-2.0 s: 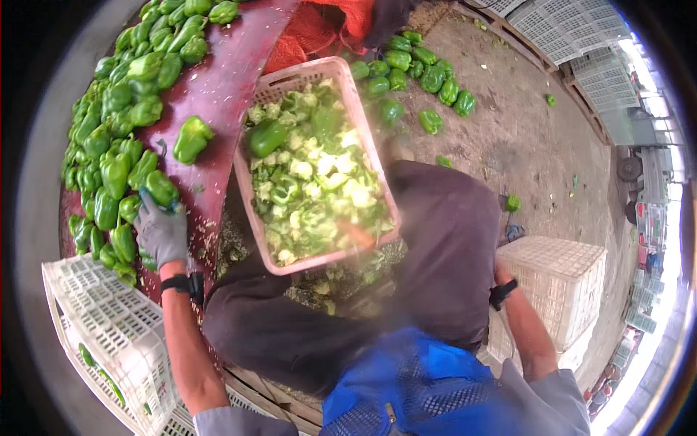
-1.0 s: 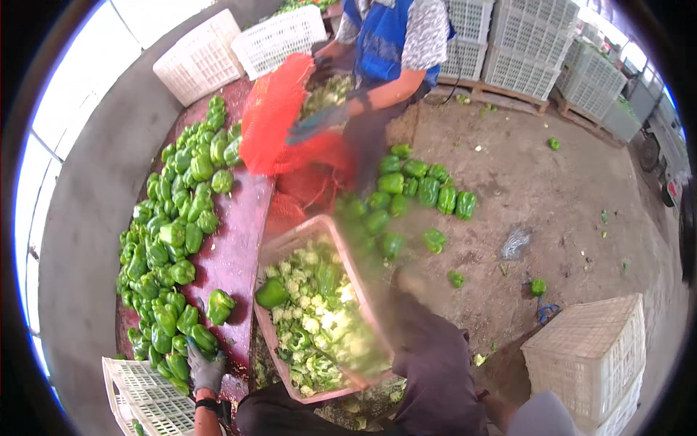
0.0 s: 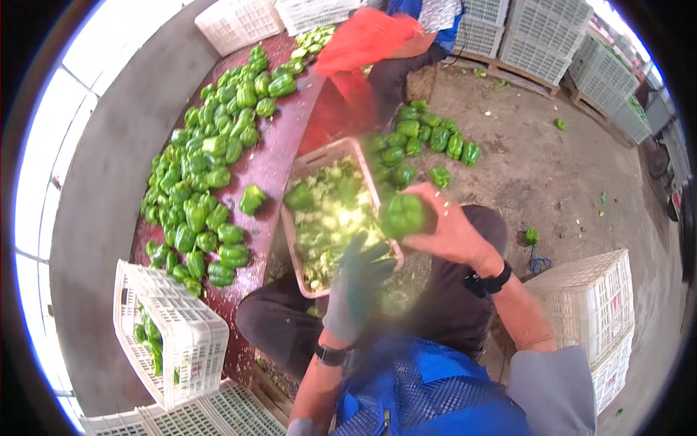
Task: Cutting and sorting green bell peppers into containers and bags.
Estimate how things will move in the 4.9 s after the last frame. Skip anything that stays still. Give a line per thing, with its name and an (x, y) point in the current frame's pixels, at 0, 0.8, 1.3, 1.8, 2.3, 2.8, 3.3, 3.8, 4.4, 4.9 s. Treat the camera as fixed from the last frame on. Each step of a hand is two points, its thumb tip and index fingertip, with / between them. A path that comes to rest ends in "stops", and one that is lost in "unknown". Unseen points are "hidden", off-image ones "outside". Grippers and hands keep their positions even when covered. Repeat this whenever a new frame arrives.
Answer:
curved knife with orange handle: hidden (353, 260) (345, 248) (337, 235) (344, 259) hidden hidden hidden hidden (337, 259)
green bell pepper: (403, 215) (317, 272) (328, 264) (308, 257) (321, 255) (333, 260) (344, 258) (335, 267) (335, 269) (328, 272)
left hand: (355, 257)/(369, 239) (315, 272)/(304, 261) (328, 267)/(310, 255) (291, 259)/(301, 250) (319, 255)/(321, 246) (335, 261)/(331, 250) (337, 258)/(337, 253) (333, 260)/(324, 260) (334, 260)/(321, 259) (330, 273)/(323, 261)
right hand: (408, 239)/(403, 197) (349, 262)/(368, 259) (351, 272)/(349, 268) (350, 248)/(359, 255) (348, 267)/(349, 266) (350, 275)/(356, 265) (353, 270)/(355, 243) (351, 280)/(351, 250) (353, 284)/(351, 254) (347, 265)/(344, 257)

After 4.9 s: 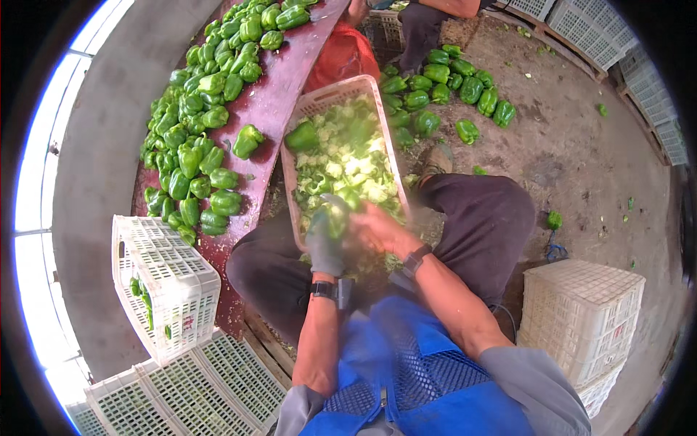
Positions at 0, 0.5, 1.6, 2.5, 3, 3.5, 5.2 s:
curved knife with orange handle: (343, 208) hidden hidden (336, 208) (330, 251) (352, 217) (369, 213)
green bell pepper: (332, 220) (329, 229) (309, 229) (321, 223) (332, 243) (344, 247) (332, 236)
left hand: (335, 221)/(329, 207) (304, 221)/(327, 210) (303, 219)/(307, 215) (288, 249)/(299, 237) (330, 244)/(338, 234) (350, 241)/(351, 234) (329, 232)/(325, 221)
right hand: (353, 217)/(352, 205) (357, 214)/(368, 202) (363, 204)/(372, 199) (333, 236)/(335, 218) (344, 259)/(335, 243) (347, 240)/(348, 235) (355, 233)/(362, 232)

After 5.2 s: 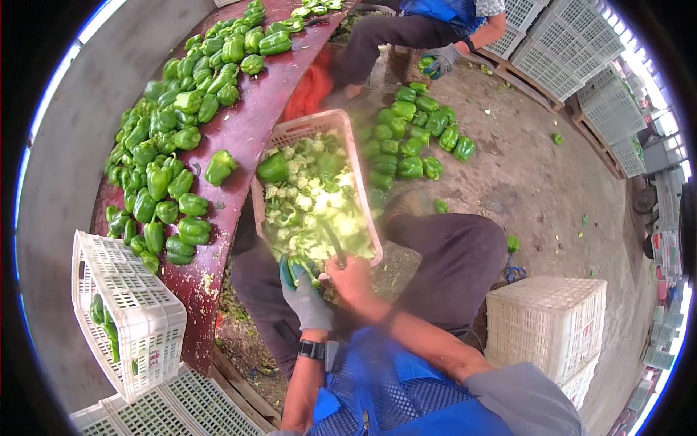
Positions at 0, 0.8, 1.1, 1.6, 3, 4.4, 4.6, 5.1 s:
curved knife with orange handle: (337, 246) (361, 221) (351, 228) (334, 254) (293, 146) (331, 262) (333, 267) (329, 255)
green bell pepper: (272, 168) (272, 168) (272, 168) (272, 168) (268, 170) (280, 257) (293, 262) (304, 257)
left hand: (299, 266)/(293, 255) (293, 264)/(296, 245) (299, 256)/(291, 242) (322, 267)/(310, 247) (224, 276)/(214, 258) (285, 255)/(287, 237) (298, 256)/(300, 243) (316, 253)/(313, 246)
right hand: (324, 267)/(330, 266) (345, 245)/(346, 248) (345, 253)/(350, 248) (323, 269)/(326, 274) (281, 161)/(293, 169) (331, 274)/(325, 238) (331, 276)/(330, 236) (337, 274)/(338, 239)

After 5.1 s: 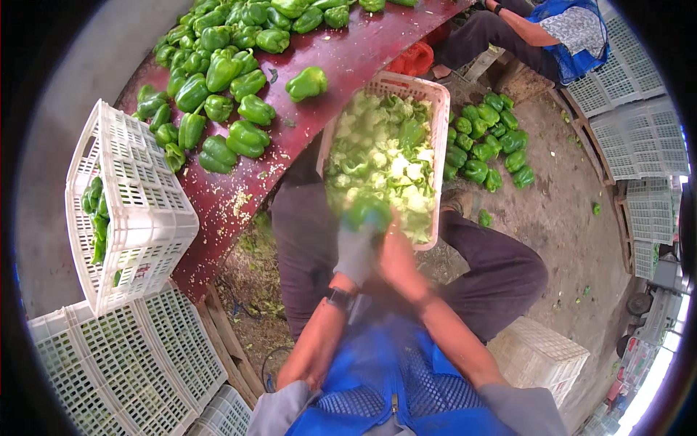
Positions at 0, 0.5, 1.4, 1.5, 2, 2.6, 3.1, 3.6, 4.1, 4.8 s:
curved knife with orange handle: (389, 222) (385, 210) (415, 189) (400, 222) (417, 212) (435, 201) (415, 192) (393, 183) (384, 235) (408, 256)
green bell pepper: (368, 215) (361, 217) (362, 227) (376, 229) (378, 248) (383, 242) (199, 210) (379, 209) (379, 263) (362, 240)
left hand: (374, 215)/(370, 205) (362, 224)/(363, 214) (325, 216)/(353, 206) (350, 224)/(363, 208) (385, 252)/(381, 228) (383, 243)/(371, 218) (207, 211)/(163, 186) (168, 206)/(147, 185) (380, 262)/(376, 230) (349, 226)/(354, 219)
right hand: (381, 243)/(396, 209) (380, 229)/(385, 237) (397, 207)/(403, 206) (387, 222)/(392, 215) (383, 249)/(385, 244) (416, 221)/(418, 217) (363, 211)/(377, 193) (378, 211)/(381, 185) (384, 273)/(374, 246) (386, 251)/(410, 234)

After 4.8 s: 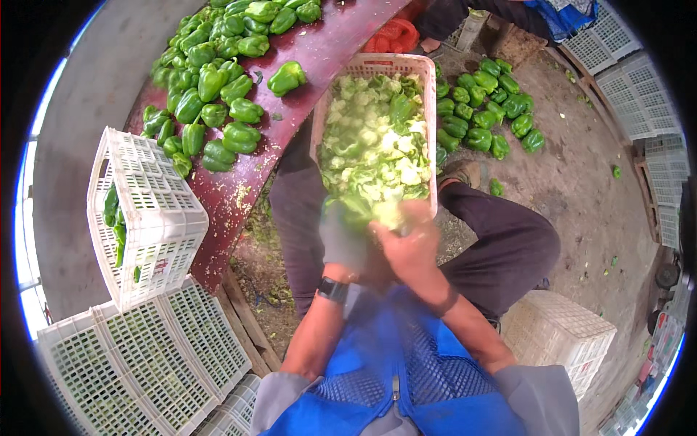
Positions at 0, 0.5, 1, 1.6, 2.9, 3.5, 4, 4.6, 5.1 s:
curved knife with orange handle: (401, 226) (397, 208) (394, 192) (417, 172) (379, 208) (327, 227) (331, 235) (402, 185) (395, 201)
green bell pepper: (351, 213) (366, 216) (370, 218) (338, 187) hidden hidden hidden hidden hidden
green bell pepper: (219, 156) (219, 156) (219, 156) (219, 156) (223, 189) (293, 227) (327, 237) (118, 243) hidden
left hand: (347, 204)/(353, 197) (376, 215)/(367, 197) (365, 207)/(368, 193) (344, 189)/(340, 168) (218, 182)/(205, 172) (262, 216)/(282, 188) (329, 230)/(322, 202) (137, 222)/(102, 221) (234, 124)/(204, 125)
right hand: (379, 223)/(400, 203) (373, 219)/(386, 206) (384, 207)/(387, 218) (408, 197)/(420, 178) (376, 228)/(376, 215) (309, 232)/(317, 220) (319, 239)/(322, 236) (402, 204)/(407, 200) (397, 221)/(395, 216)

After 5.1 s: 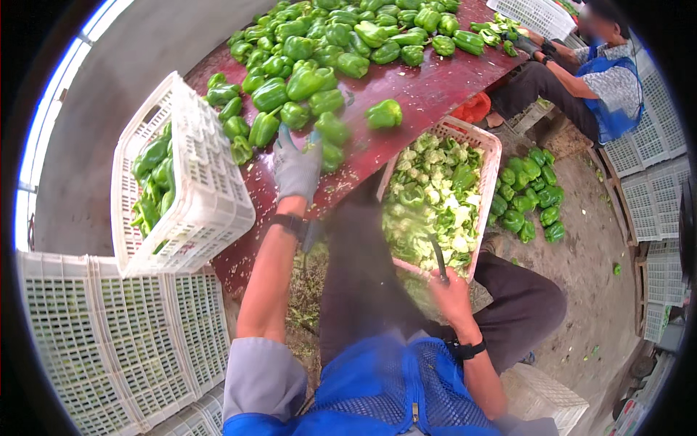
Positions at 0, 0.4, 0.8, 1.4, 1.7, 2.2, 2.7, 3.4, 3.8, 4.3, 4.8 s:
curved knife with orange handle: (439, 261) (430, 247) (426, 246) hidden hidden hidden (447, 248) hidden hidden (430, 247) (426, 259)
green bell pepper: (327, 154) (340, 171) (405, 211) (413, 234) (398, 247) (404, 258) (405, 268) (351, 224) (389, 253) (419, 276) (410, 274)
left hand: (317, 137)/(282, 124) (347, 171)/(324, 148) (387, 198)/(397, 192) (426, 237)/(416, 227) (406, 240)/(405, 237) (413, 254)/(421, 251) (405, 249)/(420, 251) (370, 240)/(345, 191) (248, 198)/(232, 172) (432, 289)/(432, 256) (405, 256)/(415, 258)
right hand: (436, 279)/(434, 274) (424, 264)/(425, 250) (415, 258)/(427, 231) (411, 272)/(436, 240) (408, 268)/(409, 248) (434, 251)/(443, 250) (427, 267)/(426, 271) (416, 250)/(428, 233) (421, 250)/(430, 230) (431, 283)/(421, 264) (414, 289)/(425, 272)

